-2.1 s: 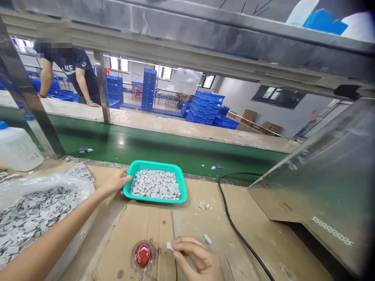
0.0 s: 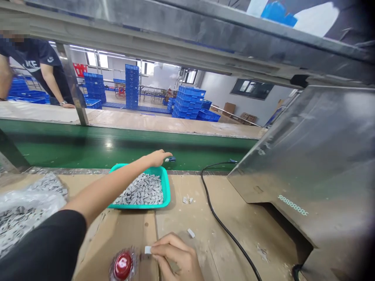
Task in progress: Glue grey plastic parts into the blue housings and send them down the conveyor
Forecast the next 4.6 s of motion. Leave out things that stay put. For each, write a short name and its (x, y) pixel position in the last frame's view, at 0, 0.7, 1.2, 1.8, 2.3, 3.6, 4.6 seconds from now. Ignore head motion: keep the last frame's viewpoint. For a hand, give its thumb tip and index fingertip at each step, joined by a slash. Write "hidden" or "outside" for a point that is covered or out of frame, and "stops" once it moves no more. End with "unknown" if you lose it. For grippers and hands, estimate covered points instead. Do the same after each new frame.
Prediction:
blue housing with grey tip: (170, 159) (102, 191) (70, 257) (63, 256) (55, 255) (63, 258) (104, 158)
small grey plastic part: (148, 250) (127, 253) (126, 241) (97, 250) (90, 255) (84, 260) hidden
left hand: (169, 159)/(170, 156) (122, 183)/(126, 179) (100, 258)/(101, 247) (95, 260)/(84, 262) (86, 260)/(82, 259) (82, 268)/(77, 267) (104, 160)/(107, 156)
right hand: (160, 252)/(146, 253) (141, 253)/(126, 256) (129, 246)/(128, 237) (106, 257)/(93, 256) (97, 265)/(85, 251) (95, 279)/(74, 257) (140, 194)/(140, 195)

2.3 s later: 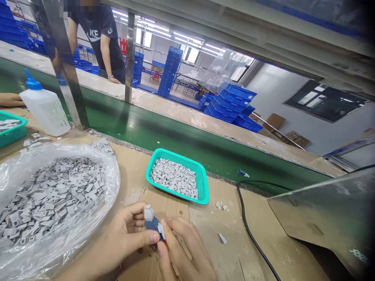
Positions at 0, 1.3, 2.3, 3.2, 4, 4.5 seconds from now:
blue housing with grey tip: (152, 222) (150, 225) (152, 140) (131, 135) stops
blue housing with grey tip: (243, 173) (243, 173) (243, 173) (273, 151) (157, 228) (145, 207)
small grey plastic part: hidden hidden hidden (210, 210) (171, 236) (166, 239)
left hand: (162, 233)/(153, 230) (157, 238)/(149, 234) (154, 143)/(154, 139) (215, 151)/(213, 152) (175, 238)/(169, 234) (145, 201)/(155, 193)
right hand: (165, 240)/(159, 225) (161, 250)/(155, 227) (181, 185)/(181, 186) (208, 215)/(210, 206) (184, 243)/(174, 245) (174, 244)/(165, 243)

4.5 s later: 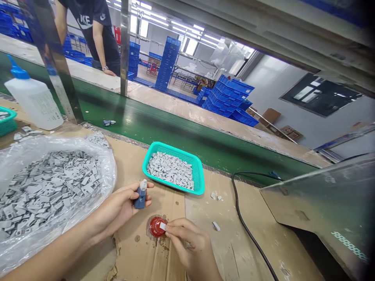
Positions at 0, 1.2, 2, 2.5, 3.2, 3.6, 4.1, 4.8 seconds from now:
blue housing with grey tip: (141, 196) (145, 202) (149, 213) (149, 215) (132, 184) (139, 148) (150, 133) (135, 134)
blue housing with grey tip: (274, 175) (274, 175) (274, 175) (274, 175) (274, 175) (274, 175) (274, 175) (278, 162)
small grey plastic part: (163, 226) (162, 229) (163, 215) (155, 217) hidden hidden hidden hidden
small grey plastic part: hidden hidden hidden hidden hidden hidden (188, 185) (248, 222)
left hand: (142, 191)/(152, 183) (149, 203)/(152, 194) (151, 218)/(152, 210) (153, 218)/(149, 213) (134, 180)/(142, 169) (145, 153)/(146, 145) (153, 133)/(152, 128) (227, 159)/(226, 155)
right hand: (170, 231)/(162, 230) (171, 236)/(162, 236) (167, 220)/(165, 219) (161, 225)/(152, 220) (181, 180)/(175, 176) (171, 174)/(171, 172) (193, 186)/(184, 185) (244, 223)/(248, 225)

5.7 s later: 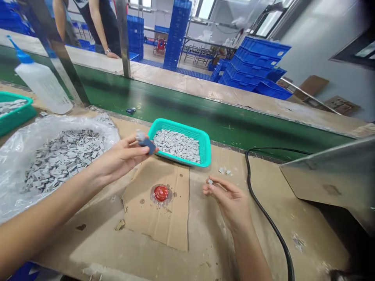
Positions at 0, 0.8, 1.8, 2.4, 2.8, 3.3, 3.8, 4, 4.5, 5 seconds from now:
blue housing with grey tip: (147, 144) (118, 152) (118, 153) (123, 160) (128, 163) (121, 164) (124, 174) (125, 174) (120, 167) (121, 170)
small grey plastic part: (209, 182) (165, 189) (161, 189) (161, 189) (168, 192) (160, 187) (148, 188) (146, 187) (146, 183) hidden
left hand: (150, 148)/(150, 139) (136, 166)/(137, 156) (137, 166)/(142, 158) (140, 169)/(146, 162) (143, 176)/(148, 167) (142, 181)/(143, 175) (144, 191)/(146, 185) (144, 191)/(145, 186) (143, 183)/(151, 173) (140, 176)/(153, 169)
right hand: (210, 185)/(210, 178) (170, 191)/(164, 189) (164, 196)/(159, 196) (164, 194)/(159, 198) (169, 197)/(167, 195) (168, 196)/(161, 192) (157, 197)/(146, 190) (156, 194)/(145, 189) (154, 197)/(144, 189) (164, 198)/(162, 185)

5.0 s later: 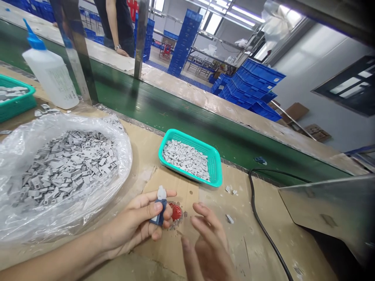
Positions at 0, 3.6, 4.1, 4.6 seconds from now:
white glue bottle with blue nozzle: (50, 76) (121, 241) hidden hidden
blue housing with grey tip: (159, 208) (119, 100) stops
left hand: (165, 204)/(175, 194) (138, 276)/(148, 220) unknown
right hand: (191, 233)/(194, 221) (267, 275)/outside (270, 273)/outside (223, 174)/(217, 171)

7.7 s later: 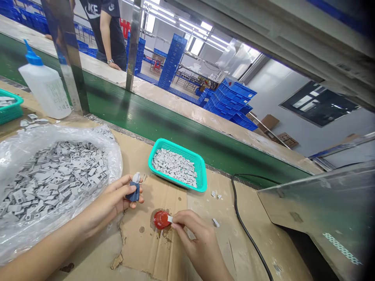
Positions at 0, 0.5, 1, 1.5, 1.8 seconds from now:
blue housing with grey tip: (134, 190) (140, 192) (143, 195) (150, 211) (147, 208)
small grey plastic part: (170, 219) (169, 216) (169, 215) (161, 208) (155, 207)
left hand: (139, 186)/(143, 183) (144, 191)/(147, 182) (145, 200)/(148, 187) (155, 214)/(153, 207) (152, 214)/(149, 207)
right hand: (176, 221)/(171, 225) (175, 220)/(169, 222) (177, 219)/(169, 221) (165, 215)/(162, 212) (158, 216)/(152, 216)

